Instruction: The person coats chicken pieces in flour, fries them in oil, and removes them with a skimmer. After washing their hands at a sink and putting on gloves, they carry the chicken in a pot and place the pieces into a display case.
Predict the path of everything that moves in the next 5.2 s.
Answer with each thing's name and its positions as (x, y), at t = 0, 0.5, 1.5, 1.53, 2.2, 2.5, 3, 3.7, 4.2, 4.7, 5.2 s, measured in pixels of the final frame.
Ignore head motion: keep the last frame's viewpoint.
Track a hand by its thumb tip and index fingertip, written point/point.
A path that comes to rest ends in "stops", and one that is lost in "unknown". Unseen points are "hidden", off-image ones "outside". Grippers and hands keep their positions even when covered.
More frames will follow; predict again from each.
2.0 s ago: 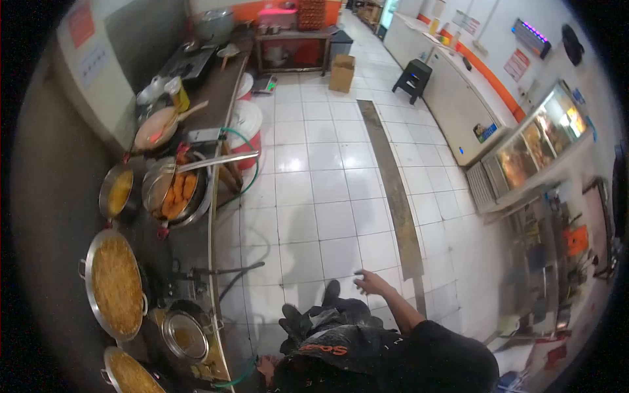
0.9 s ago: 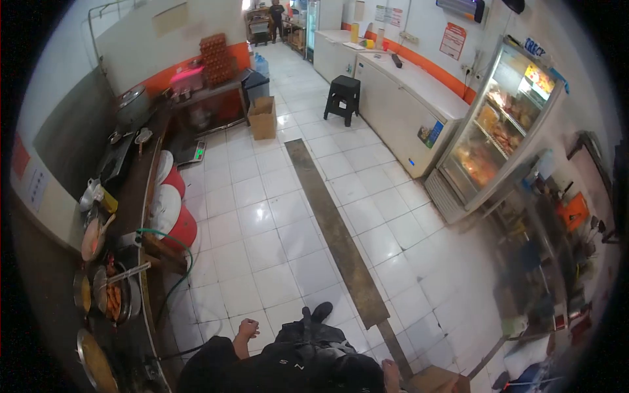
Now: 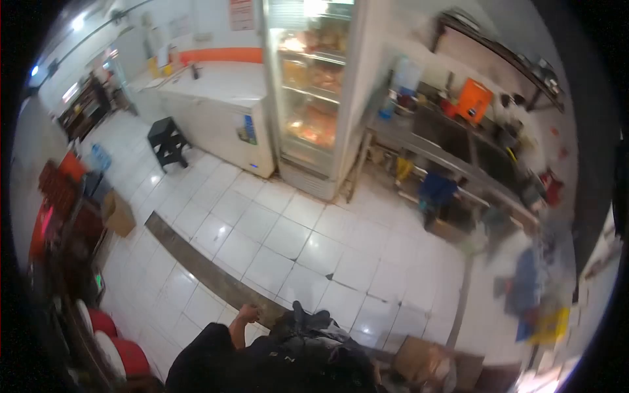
left hand: (260, 308)/(260, 310) (325, 262)/(323, 269) (417, 200)/(415, 203) (419, 199)/(417, 203) (425, 199)/(423, 204) (429, 198)/(426, 203) (438, 209)/(435, 214) (441, 214)/(439, 221) (437, 203)/(435, 211) (450, 116)/(446, 120) (461, 124)/(461, 125)
right hand: (365, 356)/(364, 355) (428, 256)/(430, 255) (486, 137)/(484, 138) (485, 135)/(483, 135) (475, 123)/(471, 122) (468, 124)/(466, 124) (465, 113)/(460, 113) (460, 115)/(458, 116) (459, 117)/(458, 117) (465, 119)/(463, 118) (465, 121)/(462, 120)

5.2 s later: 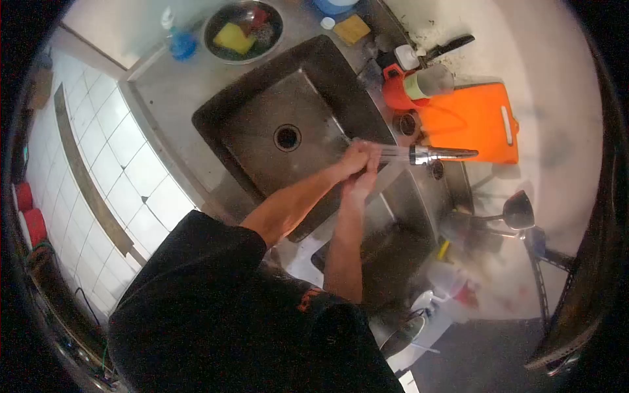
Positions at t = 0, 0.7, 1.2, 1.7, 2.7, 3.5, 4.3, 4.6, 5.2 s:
left hand: (374, 146)/(376, 147) (378, 155)/(379, 157) (376, 163)/(371, 145) (367, 144)/(360, 148) (366, 129)/(369, 141) (368, 141)/(372, 135) (374, 132)/(377, 148) (373, 132)/(379, 145) (387, 158)/(385, 147)
right hand: (375, 156)/(374, 145) (386, 137)/(380, 124) (363, 132)/(373, 127) (348, 155)/(360, 137) (341, 159)/(353, 137) (381, 152)/(375, 133) (389, 157)/(382, 138) (395, 165)/(384, 144) (409, 135)/(397, 112)

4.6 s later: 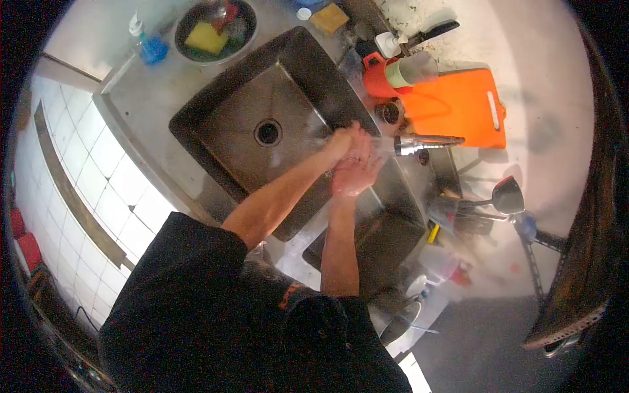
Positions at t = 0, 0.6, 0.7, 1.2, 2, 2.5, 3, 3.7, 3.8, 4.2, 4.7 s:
left hand: (355, 124)/(362, 137) (372, 152)/(369, 139) (370, 161)/(361, 152) (377, 141)/(373, 143) (275, 161)/(270, 160) outside/(300, 328) (214, 294)/(211, 288) (58, 316)/(59, 310) (59, 313)/(58, 307) unknown
right hand: (381, 157)/(368, 136) (393, 125)/(380, 102) (389, 113)/(376, 95) (373, 162)/(368, 156) (407, 147)/(414, 145) (411, 161)/(423, 158) (299, 246)/(319, 233) (58, 297)/(54, 287) (54, 307)/(52, 299) unknown

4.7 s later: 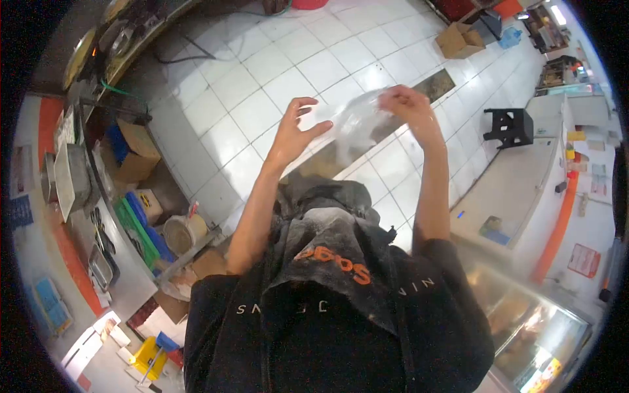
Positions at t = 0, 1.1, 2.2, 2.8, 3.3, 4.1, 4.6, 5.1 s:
clear plastic glove: (359, 123) outside outside outside outside outside outside outside
left hand: (328, 122)/(314, 108) outside outside outside outside outside outside outside
right hand: (382, 111)/(386, 113) outside outside outside outside outside outside outside

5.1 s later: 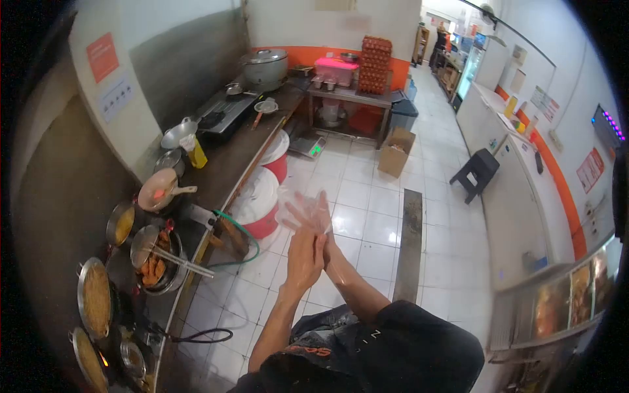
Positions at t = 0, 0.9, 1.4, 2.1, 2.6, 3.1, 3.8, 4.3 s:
long-handled metal mesh skimmer: (152, 249) (152, 249) (152, 249) (144, 197) (162, 190) stops
red-handled steel pot of fried chicken: (157, 263) (157, 263) (157, 263) (157, 263) (157, 263) (158, 260) (172, 268) (202, 272)
clear plastic glove: (307, 214) (232, 207) hidden hidden hidden hidden hidden hidden
left hand: (323, 237)/(320, 239) (213, 238)/(208, 229) (202, 263)/(201, 257) (150, 295)/(148, 295) (138, 293)/(139, 297) (129, 281)/(138, 285) (137, 290)/(144, 292) (153, 287)/(159, 289)
right hand: (328, 198)/(304, 195) (255, 185)/(236, 172) (174, 245)/(183, 228) (160, 217)/(162, 220) (171, 204)/(178, 199) (151, 220)/(158, 212) (164, 225)/(169, 229) (207, 230)/(210, 236)

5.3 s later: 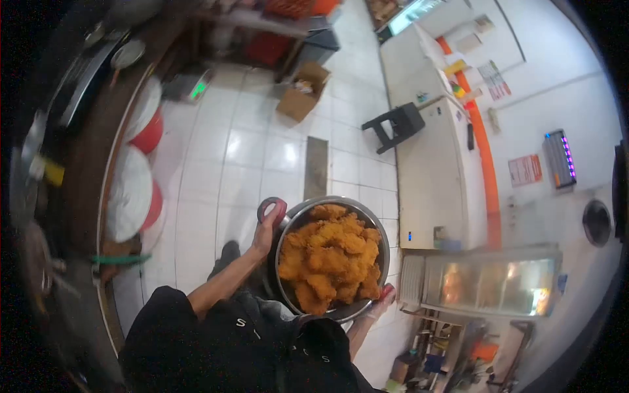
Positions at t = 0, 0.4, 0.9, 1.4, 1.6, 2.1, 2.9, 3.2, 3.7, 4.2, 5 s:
red-handled steel pot of fried chicken: (329, 258) (386, 194) (419, 116) (420, 73) (420, 61) (412, 35) (398, 4) outside outside outside outside
left hand: (277, 216)/(283, 215) (377, 132)/(374, 136) (408, 67)/(406, 74) (410, 37)/(410, 43) (414, 25)/(413, 29) (402, 10)/(402, 14) outside outside outside outside outside
right hand: (397, 289)/(387, 290) (435, 225)/(426, 227) (456, 129)/(451, 132) (452, 82)/(447, 82) (449, 72)/(445, 73) (438, 40)/(435, 42) (418, 3)/(415, 5) outside outside outside outside

